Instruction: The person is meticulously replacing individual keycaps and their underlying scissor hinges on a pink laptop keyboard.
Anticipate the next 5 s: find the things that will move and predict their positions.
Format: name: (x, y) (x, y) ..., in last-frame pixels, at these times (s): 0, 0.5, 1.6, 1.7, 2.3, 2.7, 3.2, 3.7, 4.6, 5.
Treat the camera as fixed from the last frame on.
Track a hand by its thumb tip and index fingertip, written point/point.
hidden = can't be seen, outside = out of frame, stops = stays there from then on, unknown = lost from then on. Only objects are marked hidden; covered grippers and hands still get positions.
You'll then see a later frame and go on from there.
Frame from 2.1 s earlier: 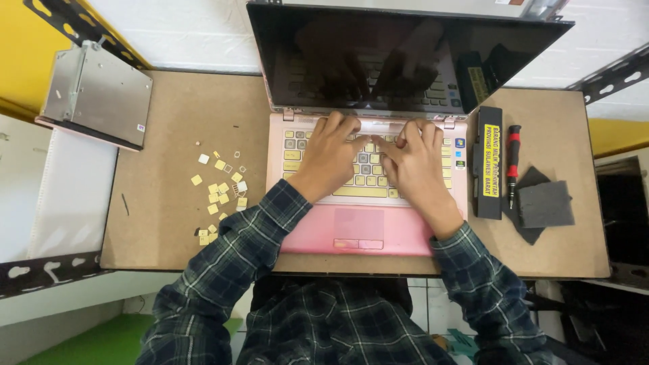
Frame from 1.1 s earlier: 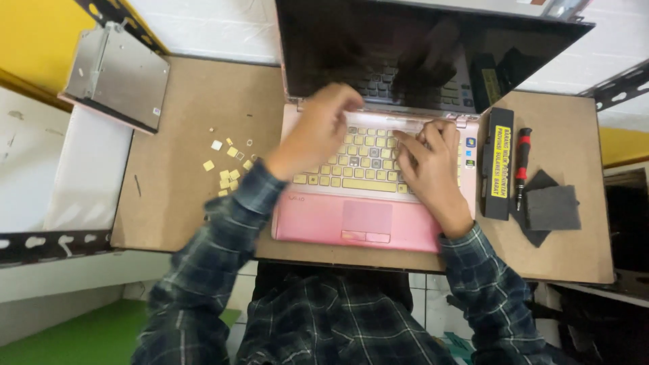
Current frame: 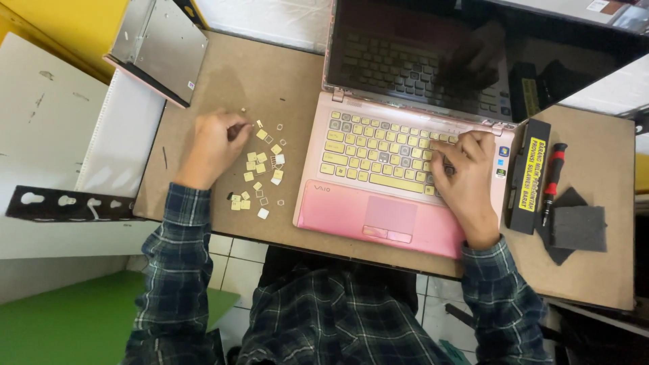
pale yellow keycap: hidden hidden (280, 144) (280, 142) (278, 147) (273, 146) (275, 148) (275, 147) (277, 141) (294, 145)
left hand: (252, 130)/(251, 128) (262, 140)/(263, 141) (274, 146)/(278, 130) (274, 144)/(275, 134) (272, 145)/(282, 137) (267, 146)/(275, 139) (266, 149)/(279, 145) (268, 150)/(278, 142) (273, 145)/(278, 132) (289, 146)/(293, 140)
right hand: (437, 152)/(431, 148) (437, 152)/(431, 148) (437, 150)/(431, 148) (437, 151)/(431, 149) (436, 150)/(430, 148) (440, 151)/(433, 147) (523, 153)/(526, 142) (528, 160)/(536, 149) (537, 199)/(517, 152) (535, 199)/(515, 153)

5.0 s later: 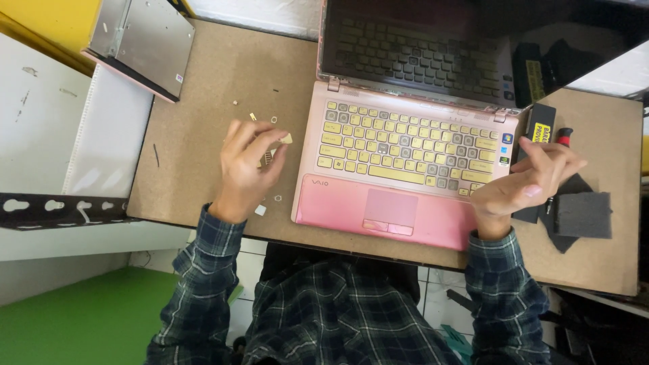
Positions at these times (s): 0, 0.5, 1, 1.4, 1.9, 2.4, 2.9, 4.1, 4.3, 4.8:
pale yellow keycap: (287, 139) (299, 144) (278, 134) (341, 139) (417, 142) (439, 151) (466, 140) hidden hidden hidden
left hand: (282, 140)/(285, 134) (295, 145)/(296, 134) (273, 139)/(276, 130) (340, 143)/(339, 132) (408, 154)/(418, 135) (430, 153)/(439, 144) (457, 140)/(457, 142) (453, 152)/(465, 146) (454, 151)/(464, 145) (455, 155)/(463, 151)
right hand: (540, 191)/(519, 141) (540, 190)/(515, 141) (543, 187)/(519, 141) (548, 189)/(523, 143) (556, 190)/(530, 145) (553, 187)/(529, 148) (544, 146)/(524, 142) (485, 160)/(478, 147) (480, 159)/(474, 146) (473, 158)/(469, 147)

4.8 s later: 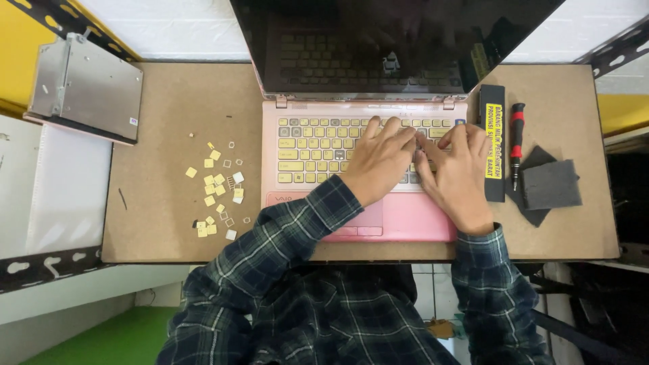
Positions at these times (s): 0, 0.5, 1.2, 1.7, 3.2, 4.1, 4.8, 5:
left hand: (405, 151)/(412, 145) (393, 141)/(405, 136) (400, 145)/(405, 141) (389, 139)/(404, 139) (392, 136)/(406, 138) (404, 138)/(399, 145) (399, 138)/(402, 141) (402, 137)/(403, 141)
right hand: (420, 151)/(417, 141) (423, 151)/(417, 137) (411, 152)/(411, 139) (419, 152)/(415, 142) (446, 144)/(435, 130) (415, 150)/(413, 141) (425, 148)/(417, 138) (420, 149)/(413, 139)

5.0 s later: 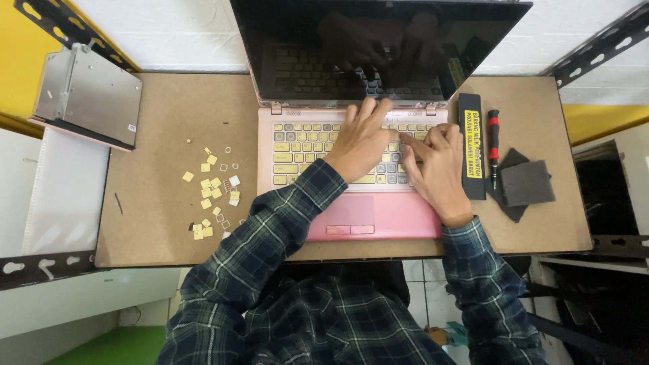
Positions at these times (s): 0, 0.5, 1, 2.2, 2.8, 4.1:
pale yellow keycap: (188, 176) (188, 176) (188, 176) (185, 180) (178, 183) (280, 188)
left hand: (390, 137)/(391, 141) (387, 136)/(389, 143) (248, 121)/(264, 118) (188, 182)/(180, 176) (168, 185)/(171, 174) (276, 191)/(279, 180)
right hand: (407, 147)/(401, 139) (409, 146)/(402, 138) (351, 250)/(348, 247) (290, 304)/(299, 301) (292, 295)/(296, 294) (297, 294)/(297, 292)

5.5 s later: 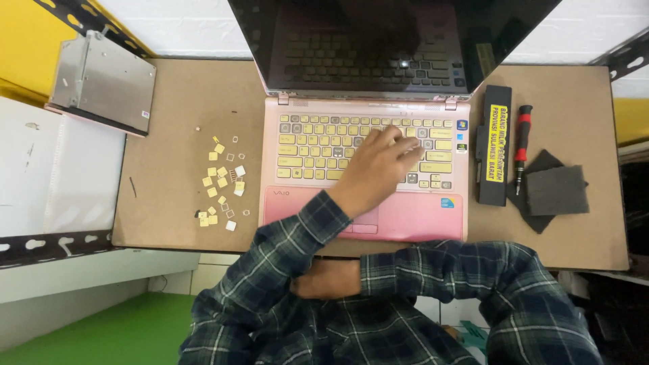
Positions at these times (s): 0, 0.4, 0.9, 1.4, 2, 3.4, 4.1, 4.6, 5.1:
left hand: (406, 157)/(423, 154) (409, 163)/(416, 157) (409, 164)/(415, 159) (405, 168)/(419, 157) (389, 158)/(411, 147) (411, 159)/(416, 157) (401, 173)/(407, 173) (413, 152)/(415, 162) (418, 155)/(418, 165)
right hand: (292, 278)/(281, 273) (293, 280)/(274, 268) (298, 282)/(280, 271) (298, 284)/(277, 273) (301, 284)/(284, 277) (296, 288)/(276, 260) (288, 285)/(275, 259) (297, 295)/(278, 289) (294, 293)/(281, 293)

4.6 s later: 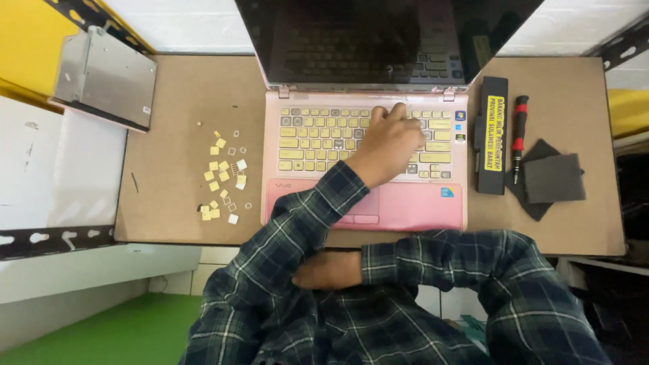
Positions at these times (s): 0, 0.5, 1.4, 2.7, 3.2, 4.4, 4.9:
left hand: (411, 142)/(414, 152) (416, 145)/(416, 155) (411, 138)/(416, 145) (421, 143)/(421, 151) (424, 134)/(442, 138) (413, 148)/(418, 147) (417, 156)/(423, 152)
right hand: (298, 287)/(279, 282) (296, 284)/(283, 285) (290, 273)/(282, 270) (295, 286)/(281, 282) (291, 274)/(298, 274) (294, 271)/(300, 269) (298, 264)/(301, 261)

